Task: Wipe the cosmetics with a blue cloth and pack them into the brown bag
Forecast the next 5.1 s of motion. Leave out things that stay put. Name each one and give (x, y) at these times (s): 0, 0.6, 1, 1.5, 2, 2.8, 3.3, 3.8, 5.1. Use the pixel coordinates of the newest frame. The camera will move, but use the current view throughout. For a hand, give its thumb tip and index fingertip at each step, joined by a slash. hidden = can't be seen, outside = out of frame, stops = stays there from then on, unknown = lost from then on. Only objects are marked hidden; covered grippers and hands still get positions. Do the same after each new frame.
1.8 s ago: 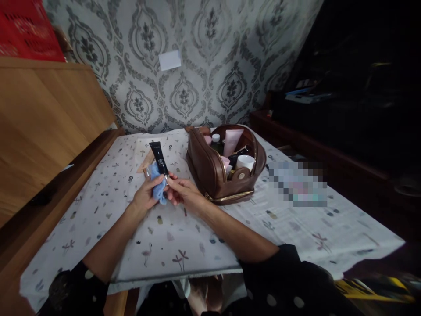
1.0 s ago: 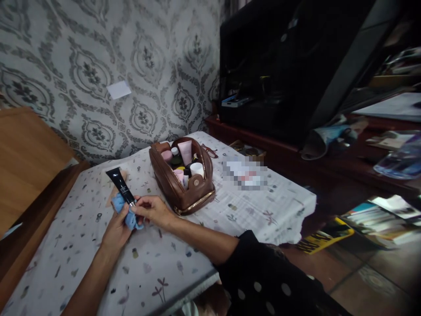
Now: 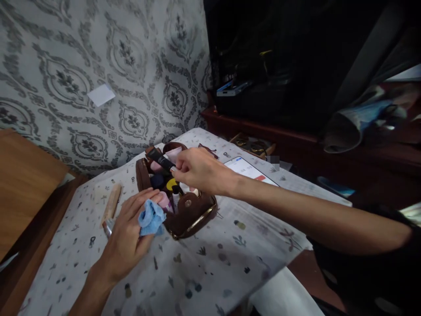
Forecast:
blue cloth: (151, 218) (151, 218) (145, 216) (95, 225) (86, 239) (113, 232) (112, 252) (95, 294) (129, 238)
black cosmetic tube: (162, 161) (156, 177) (156, 178) hidden hidden hidden hidden hidden hidden
shiny rose-silver tube: (108, 229) (108, 229) (108, 229) (108, 229) (108, 229) (100, 278) (101, 290) (91, 282) (116, 272)
left hand: (152, 219)/(165, 195) (154, 218)/(163, 193) (154, 218)/(164, 193) (107, 217)/(110, 205) (91, 230)/(96, 233) (110, 231)/(118, 222) (112, 245)/(114, 256) (91, 287)/(95, 291) (128, 252)/(131, 234)
right hand: (175, 172)/(182, 176) (165, 185)/(158, 177) (166, 180)/(164, 183) (154, 157)/(154, 165) (135, 252)/(137, 257) (118, 234)/(124, 222) (110, 244)/(121, 224) (120, 230)/(128, 219) (124, 243)/(130, 232)

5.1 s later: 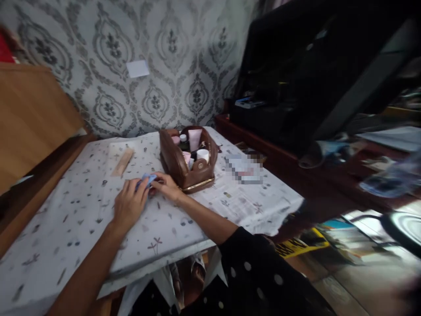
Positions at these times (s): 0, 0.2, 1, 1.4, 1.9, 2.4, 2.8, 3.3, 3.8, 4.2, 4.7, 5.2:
blue cloth: (147, 181) (141, 182) (141, 184) (142, 183) (134, 185) (141, 184) (137, 184) (144, 181) (135, 184) (134, 183) (139, 185) (137, 185)
shiny rose-silver tube: (152, 184) (146, 187) (144, 189) (142, 189) (139, 190) (142, 192) (140, 190) (143, 191) (138, 191) (136, 193) (142, 190) (142, 190)
left hand: (146, 189)/(147, 180) (143, 188)/(144, 179) (134, 181)/(136, 181) (139, 179)/(139, 182) (129, 178)/(131, 183) (138, 181)/(139, 187) (132, 179)/(134, 186) (139, 181)/(140, 185) (131, 177)/(130, 185) (131, 179)/(131, 183) (143, 193)/(138, 187) (142, 192)/(136, 188)
right hand: (143, 182)/(146, 179) (143, 185)/(146, 180) (141, 179)/(147, 185) (144, 179)/(148, 188) (139, 187)/(146, 186) (139, 186)/(149, 190) (140, 192)/(146, 187) (139, 186)/(149, 189) (138, 189)/(149, 190) (140, 193)/(148, 190) (142, 190)/(149, 188) (143, 196)/(144, 177)

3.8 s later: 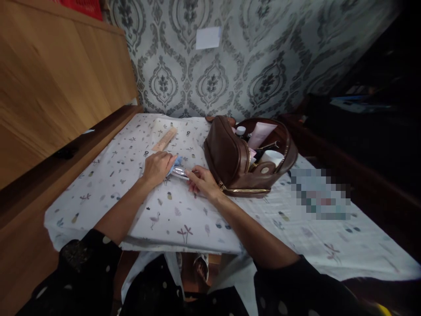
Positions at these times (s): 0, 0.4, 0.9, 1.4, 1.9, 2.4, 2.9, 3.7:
blue cloth: (176, 164) (175, 163) (179, 166) (177, 166) (176, 166) (173, 160) (172, 171) (166, 161)
shiny rose-silver tube: (179, 172) (176, 173) (182, 172) (182, 172) (181, 171) (180, 161) (182, 160) (183, 157)
left hand: (176, 156)/(170, 164) (174, 158)/(171, 161) (181, 175)/(177, 167) (180, 175)/(175, 168) (180, 175)/(175, 166) (181, 169)/(174, 161) (184, 162)/(181, 163) (169, 147)/(166, 157)
right hand: (181, 171)/(189, 175) (181, 176)/(188, 175) (185, 173)/(190, 173) (182, 179)/(188, 161) (183, 182)/(187, 158) (188, 177)/(186, 165) (179, 181)/(187, 180) (187, 175)/(197, 170)

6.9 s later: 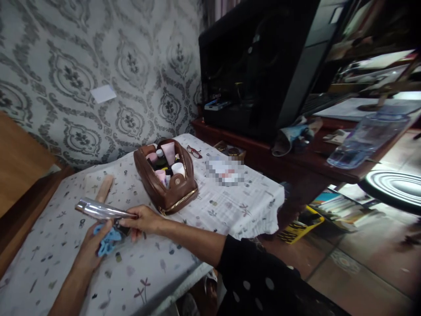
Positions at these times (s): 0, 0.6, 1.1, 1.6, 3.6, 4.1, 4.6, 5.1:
blue cloth: (107, 239) (110, 218) (141, 186) (151, 190) (151, 191) (150, 192) stops
shiny rose-silver tube: (105, 212) (102, 190) (151, 137) (161, 151) hidden hidden (156, 164) (153, 159)
left hand: (115, 218)/(114, 223) (120, 201)/(114, 201) (146, 178)/(149, 169) (157, 183)/(164, 170) (158, 185)/(160, 172) (156, 185)/(160, 172) stops
right hand: (111, 223)/(123, 226) (125, 202)/(123, 205) (168, 156)/(163, 162) (159, 153)/(161, 152) unknown

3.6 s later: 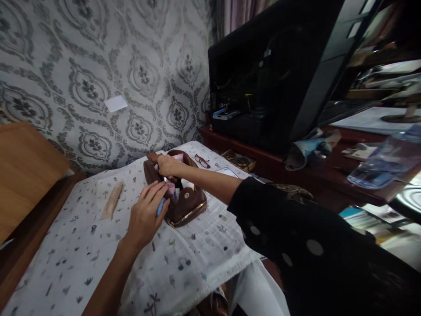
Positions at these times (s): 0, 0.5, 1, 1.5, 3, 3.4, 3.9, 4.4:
blue cloth: (160, 206) (160, 207) (158, 209) (158, 209) (158, 210) (158, 211) (133, 202) (113, 205)
left hand: (167, 200)/(170, 186) (166, 200)/(169, 187) (164, 201)/(168, 186) (164, 202)/(167, 188) (164, 202)/(167, 188) (164, 203)/(166, 188) (135, 197)/(137, 185) (112, 209)/(108, 206)

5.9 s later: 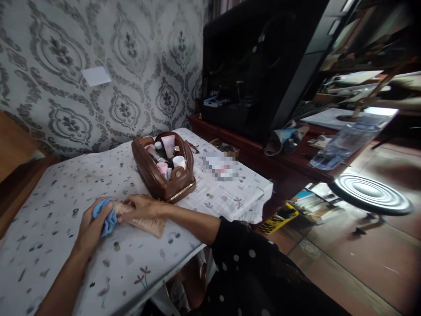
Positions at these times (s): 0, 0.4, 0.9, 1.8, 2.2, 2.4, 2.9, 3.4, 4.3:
blue cloth: (105, 217) (106, 217) (108, 215) (101, 178) (98, 184) (96, 187) (92, 196) (81, 203) (83, 181)
left hand: (114, 201)/(115, 201) (111, 202)/(114, 202) (112, 200)/(114, 208) (104, 175)/(102, 176) (115, 165)/(112, 164) (108, 167)/(106, 167) (92, 194)/(93, 191) (78, 203)/(81, 198) (84, 190)/(90, 179)
right hand: (118, 223)/(124, 210) (119, 221)/(128, 217) (122, 224)/(129, 218) (124, 219)/(133, 212) stops

